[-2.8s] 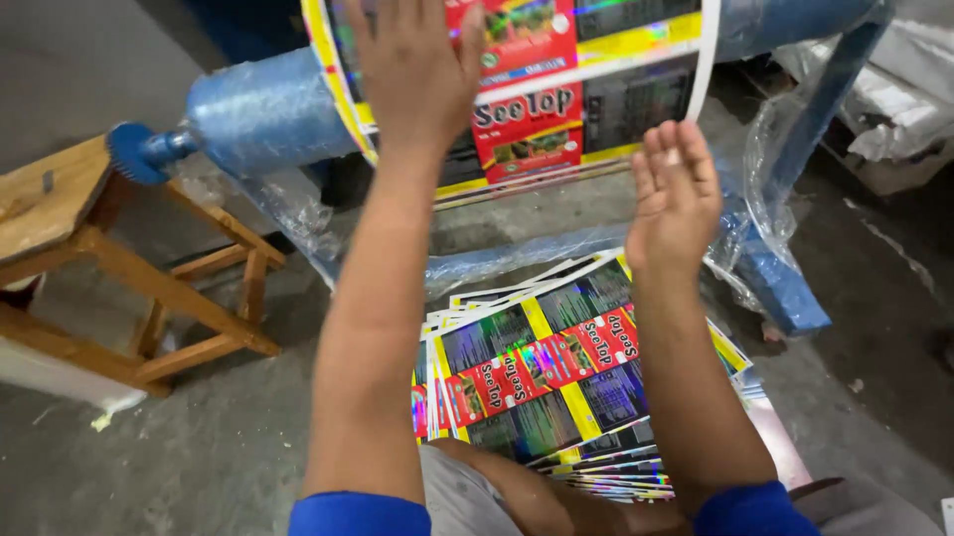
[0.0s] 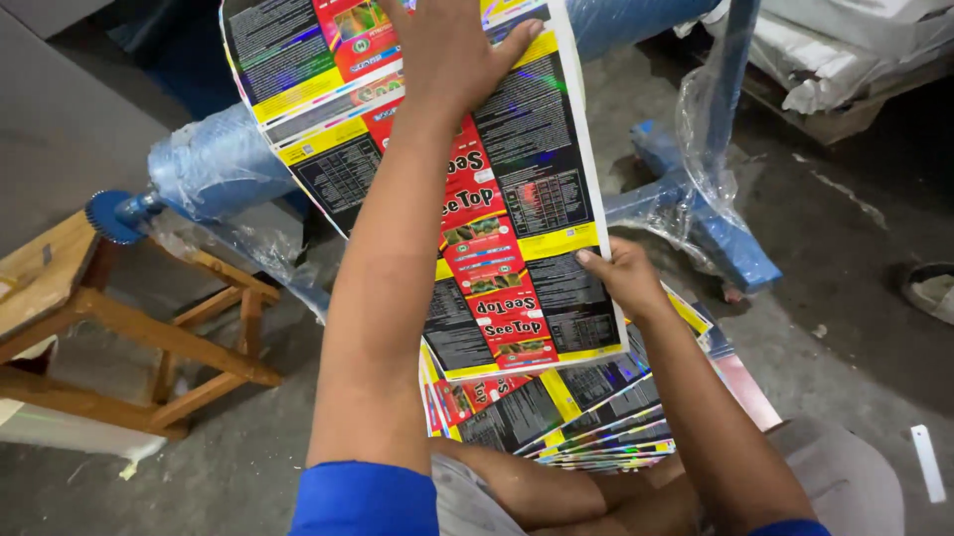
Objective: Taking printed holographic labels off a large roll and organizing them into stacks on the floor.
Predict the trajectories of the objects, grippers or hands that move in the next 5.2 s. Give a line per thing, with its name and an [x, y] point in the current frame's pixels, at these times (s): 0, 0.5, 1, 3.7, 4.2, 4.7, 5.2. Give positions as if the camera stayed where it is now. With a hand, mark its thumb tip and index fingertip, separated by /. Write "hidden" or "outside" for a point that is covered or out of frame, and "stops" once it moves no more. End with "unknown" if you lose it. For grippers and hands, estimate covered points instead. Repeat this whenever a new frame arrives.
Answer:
red and black SeeTop label sheet: [484, 246] [491, 320] [527, 383] [527, 383] [527, 383] [527, 383] hidden
red and black SeeTop label sheet: hidden hidden hidden [471, 260] [474, 222] [507, 329] [522, 366]
right hand: [580, 258]/[571, 250] [565, 286]/[574, 283] [520, 256]/[518, 247] [592, 271]/[580, 258] [569, 249]/[564, 247] [563, 272]/[556, 252] [534, 200]/[532, 188]

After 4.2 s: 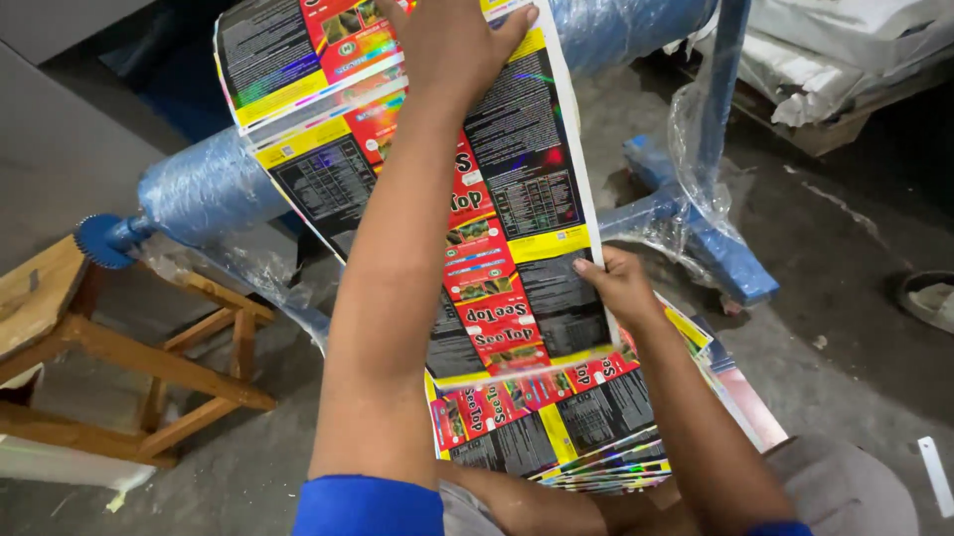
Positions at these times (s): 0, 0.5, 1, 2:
large roll of holographic labels: [391, 97] [392, 104] [394, 112] [390, 118]
red and black SeeTop label sheet: [474, 238] [510, 347] [526, 384] [526, 384]
right hand: [571, 263]/[566, 262] [566, 287]/[558, 266] [534, 215]/[533, 204] [556, 168]/[545, 173]

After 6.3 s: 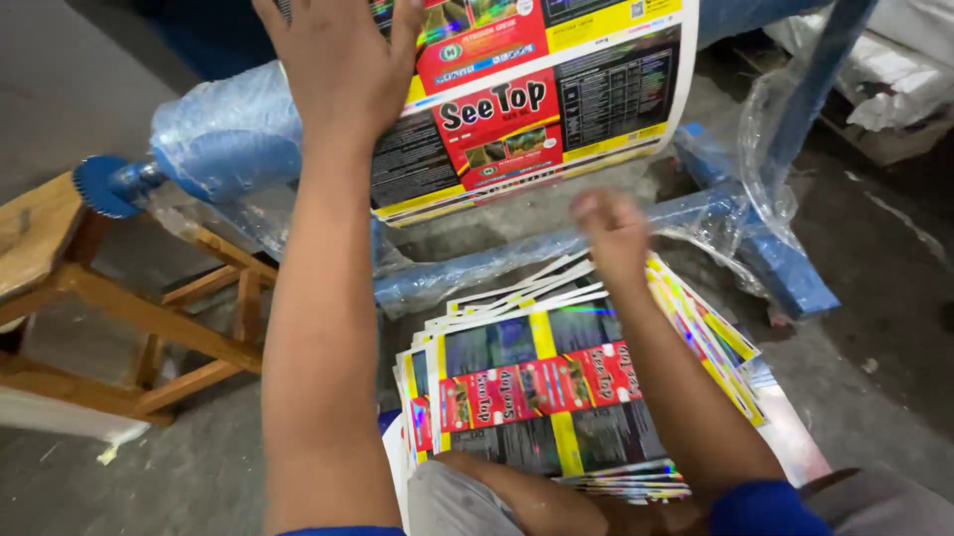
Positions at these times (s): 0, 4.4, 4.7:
red and black SeeTop label sheet: hidden [605, 368] [564, 393]
right hand: [582, 214]/[580, 207] [561, 295]/[557, 282] [613, 201]/[613, 187]

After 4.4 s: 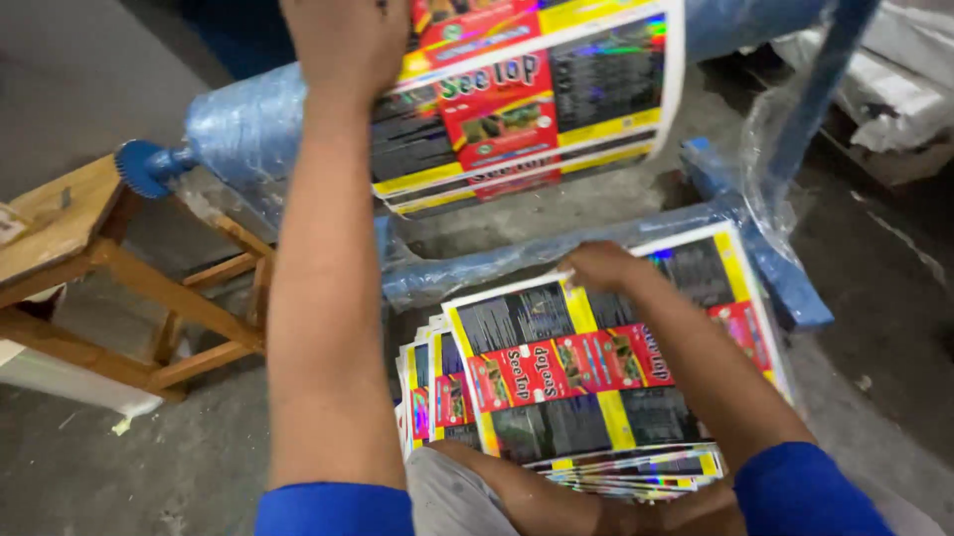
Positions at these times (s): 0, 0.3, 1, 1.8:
large roll of holographic labels: hidden [498, 79] [494, 90] [493, 41]
red and black SeeTop label sheet: [604, 360] [562, 383] stops
red and black SeeTop label sheet: hidden hidden [502, 76] [516, 100]
right hand: [565, 287]/[561, 275] [620, 194]/[621, 181] [677, 145]/[649, 157] [672, 257]/[671, 235]

